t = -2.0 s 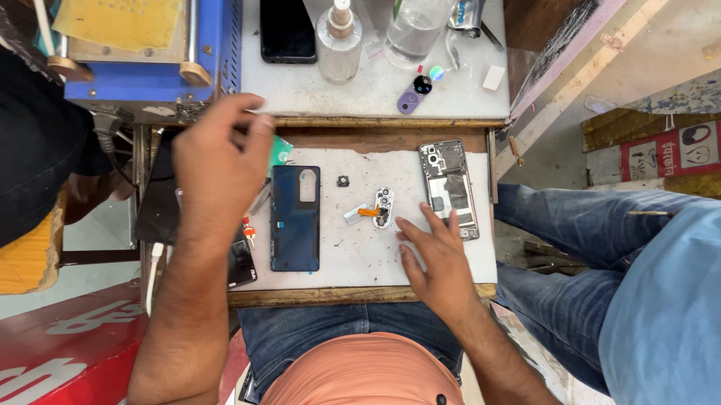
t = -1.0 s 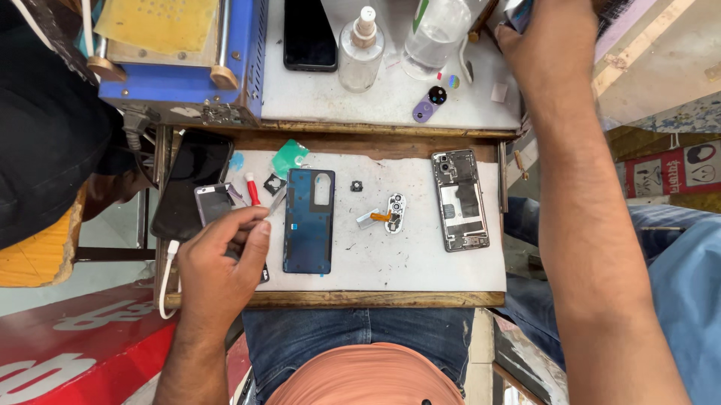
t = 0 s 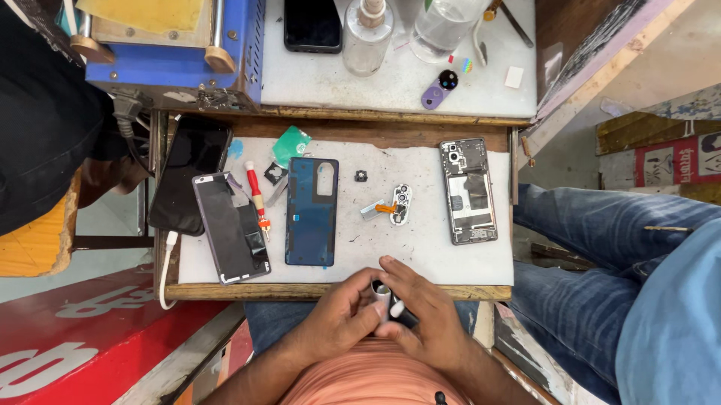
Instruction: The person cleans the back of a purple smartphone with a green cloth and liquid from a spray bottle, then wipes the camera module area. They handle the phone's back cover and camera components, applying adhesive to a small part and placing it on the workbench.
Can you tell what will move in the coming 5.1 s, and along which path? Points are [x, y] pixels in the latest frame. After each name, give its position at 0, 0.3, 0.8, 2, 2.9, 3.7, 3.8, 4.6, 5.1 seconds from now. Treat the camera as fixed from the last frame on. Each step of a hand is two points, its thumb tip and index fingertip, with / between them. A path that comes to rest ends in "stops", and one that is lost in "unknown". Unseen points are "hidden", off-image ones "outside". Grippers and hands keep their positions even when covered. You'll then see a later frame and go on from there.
crumpled glue tube: [388, 301] [349, 274] [312, 267] [333, 223] [385, 252] [392, 288] [395, 291] [397, 287] [400, 285]
small black glue cap: hidden [369, 299] [329, 305] [391, 241] [429, 166] stops
left hand: [383, 308]/[395, 285] [347, 283]/[360, 253] [308, 266]/[328, 262] [334, 224]/[340, 219] [379, 245]/[378, 240] [390, 272]/[389, 263] [393, 275]/[389, 268] [394, 282]/[391, 268] [389, 284]/[393, 270]
right hand: [382, 327]/[387, 276] [399, 286]/[396, 257] [405, 268]/[413, 236] [394, 240]/[401, 234] [392, 242]/[391, 230] [394, 279]/[401, 272] [396, 275]/[401, 272] [404, 271]/[403, 275] [406, 275]/[404, 270]

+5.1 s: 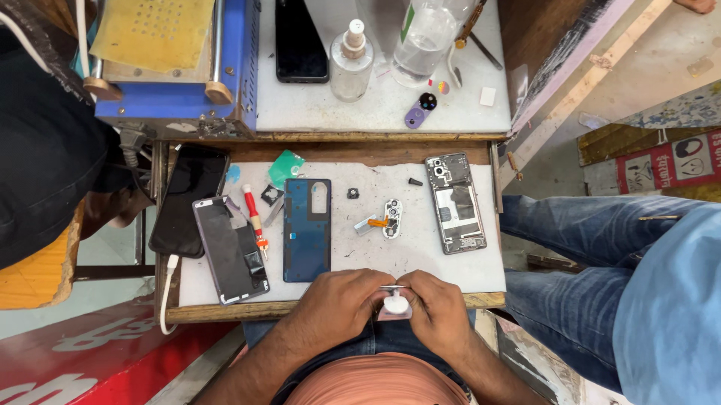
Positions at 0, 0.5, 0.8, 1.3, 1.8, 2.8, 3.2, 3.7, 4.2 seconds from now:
crumpled glue tube: [395, 298] [395, 309] [391, 309] [389, 308] [387, 303] [384, 283] [377, 277] [370, 293] [348, 246]
left hand: [385, 298]/[387, 284] [389, 301]/[396, 286] [389, 292]/[388, 284] [385, 291]/[386, 283] [383, 292]/[384, 283] [374, 289]/[373, 280] [365, 281]/[370, 271] [371, 306]/[380, 279] [355, 261]/[359, 232]
right hand: [402, 289]/[399, 285] [403, 289]/[396, 301] [400, 290]/[398, 301] [397, 290]/[400, 302] [393, 292]/[404, 297] [387, 292]/[387, 272] [383, 286]/[386, 274] [383, 312]/[381, 299] [410, 261]/[410, 250]

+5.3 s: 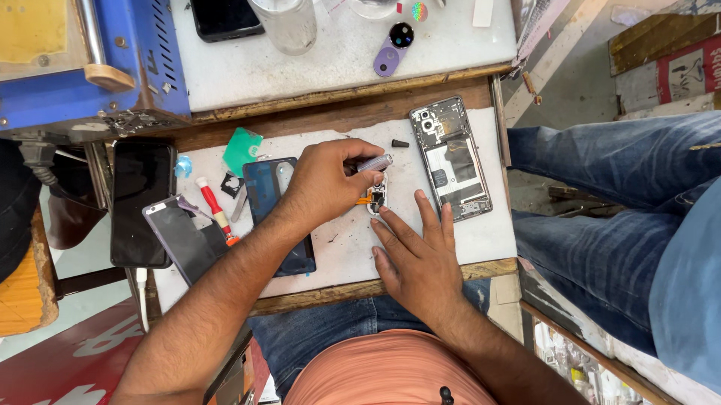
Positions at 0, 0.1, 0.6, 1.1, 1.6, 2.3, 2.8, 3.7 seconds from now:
crumpled glue tube: [373, 164] [373, 166] [372, 168] [371, 168] [376, 173] [374, 184] [358, 185] [371, 193]
left hand: [381, 179]/[380, 154] [381, 180]/[380, 155] [381, 182]/[380, 158] [382, 183]/[380, 159] [382, 187]/[381, 164] [380, 197]/[380, 177] [366, 204]/[367, 172] [378, 208]/[378, 183]
right hand: [378, 252]/[374, 223] [377, 252]/[374, 224] [376, 252]/[373, 224] [376, 251]/[372, 225] [376, 250]/[372, 224] [376, 249]/[372, 222] [400, 232]/[407, 189] [382, 220]/[379, 150]

